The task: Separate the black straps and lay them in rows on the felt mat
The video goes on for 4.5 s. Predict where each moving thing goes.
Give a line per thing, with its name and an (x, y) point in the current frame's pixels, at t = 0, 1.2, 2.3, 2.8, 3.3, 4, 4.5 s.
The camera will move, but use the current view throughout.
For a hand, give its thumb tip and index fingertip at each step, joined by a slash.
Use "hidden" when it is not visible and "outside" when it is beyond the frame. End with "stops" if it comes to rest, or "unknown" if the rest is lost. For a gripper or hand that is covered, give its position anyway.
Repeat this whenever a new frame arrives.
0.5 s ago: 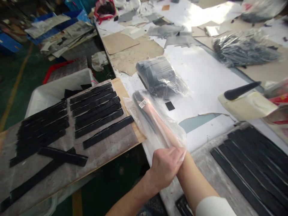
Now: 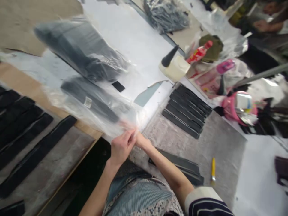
black strap: hidden (177, 160) (182, 145) (180, 131) stops
black strap: hidden hidden (177, 160) (177, 160) (177, 160) (179, 153) (177, 150)
clear plastic bag of straps: (97, 108) (163, 127) stops
left hand: (134, 137)/(136, 130) (162, 155)/(160, 151) (171, 136)/(167, 135) (168, 121)/(166, 118) (171, 148)/(168, 142) (170, 146)/(164, 144) (162, 142)/(157, 140)

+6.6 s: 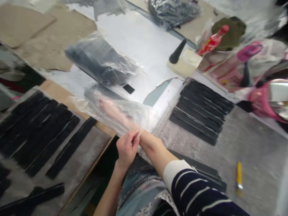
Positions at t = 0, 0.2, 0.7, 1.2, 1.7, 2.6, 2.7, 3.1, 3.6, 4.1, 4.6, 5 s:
black strap: hidden (197, 166) (194, 165) (201, 167) (200, 165) (182, 148) (180, 147) (166, 146) (163, 132) stops
black strap: hidden hidden hidden hidden hidden (196, 166) (196, 166) (196, 163) (154, 144) (150, 134) (153, 138) (152, 138)
black strap: hidden hidden hidden hidden hidden hidden hidden hidden hidden (191, 166) (196, 165) (200, 167)
clear plastic bag of straps: (112, 111) (118, 109) (126, 115) stops
left hand: (138, 136)/(138, 132) (148, 143)/(146, 135) (170, 160)/(170, 152) (170, 159)/(170, 153) (169, 158)/(169, 150) (176, 145)/(170, 142) (174, 144)/(168, 142) (163, 143)/(159, 141) (159, 141)/(156, 141) (155, 132)/(151, 127) (161, 142)/(159, 136) (191, 166)/(187, 157)

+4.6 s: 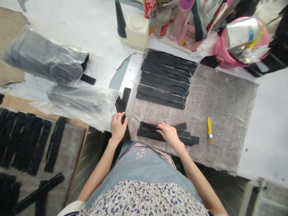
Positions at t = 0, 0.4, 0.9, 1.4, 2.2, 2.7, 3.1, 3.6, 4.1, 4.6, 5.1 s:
black strap: (163, 128) (160, 128) (163, 128) (169, 116) (162, 103) stops
black strap: hidden (157, 128) (156, 126) (162, 123) (162, 123) (162, 122) (164, 123) (132, 125) (124, 113) (125, 114) (128, 113)
left hand: (128, 118)/(126, 113) (155, 130)/(154, 124) (153, 116)/(151, 118) (151, 118)/(149, 120) (140, 98)/(138, 95) (148, 114)/(149, 112) (164, 126)/(165, 120) (136, 112)/(137, 114) (123, 112)/(126, 113) (124, 113)/(128, 112) (141, 119)/(144, 115)
right hand: (158, 130)/(158, 130) (161, 126)/(161, 127) (168, 131)/(169, 131) (183, 113)/(185, 111) (184, 109)/(184, 111) (173, 132)/(176, 129) (175, 133)/(176, 134) (134, 132)/(137, 132) (125, 138)/(127, 135) (161, 138)/(159, 132) (164, 130)/(162, 131)

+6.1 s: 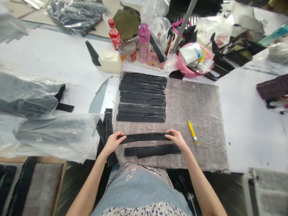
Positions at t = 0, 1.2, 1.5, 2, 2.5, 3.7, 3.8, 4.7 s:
black strap: (145, 137) (141, 122) stops
black strap: (154, 151) (154, 151) (156, 149) (156, 147) (154, 144) (143, 125) stops
left hand: (126, 136)/(125, 137) (123, 121)/(118, 116) (122, 122)/(119, 117) (147, 151)/(147, 147) (136, 140)/(135, 140) (121, 125)/(120, 121) (122, 127)/(122, 123) (134, 148)/(131, 149)
right hand: (165, 135)/(165, 133) (164, 133)/(164, 130) (160, 154)/(156, 147) (160, 146)/(158, 145) (172, 143)/(171, 141) (164, 127)/(165, 124) (164, 134)/(164, 131) (161, 149)/(163, 149)

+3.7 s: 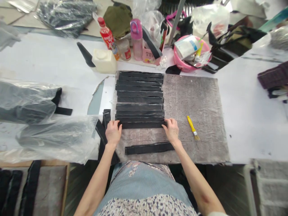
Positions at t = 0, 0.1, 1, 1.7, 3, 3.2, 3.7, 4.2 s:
black strap: (150, 148) (150, 148) (149, 148) (139, 145) (143, 131) (142, 133) stops
black strap: hidden hidden (150, 150) (150, 150) (150, 150) (146, 149) (147, 141) (145, 139)
left hand: (121, 125)/(119, 122) (122, 127)/(121, 124) (134, 148)/(132, 149) (127, 145)/(123, 144) (122, 131)/(122, 130) (127, 139)/(128, 139) (140, 156)/(139, 146) (127, 143)/(125, 144)
right hand: (164, 125)/(164, 122) (163, 132)/(163, 129) (162, 147)/(163, 147) (158, 145)/(161, 145) (161, 137)/(161, 135) (151, 151)/(152, 147) (151, 152)/(152, 151) (158, 137)/(159, 136)

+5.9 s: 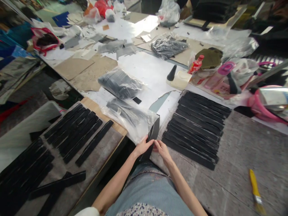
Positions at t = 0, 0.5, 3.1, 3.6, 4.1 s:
black strap: (150, 139) (174, 144) hidden hidden hidden
black strap: (149, 141) (174, 144) hidden hidden hidden
black strap: (153, 136) (179, 144) hidden hidden hidden

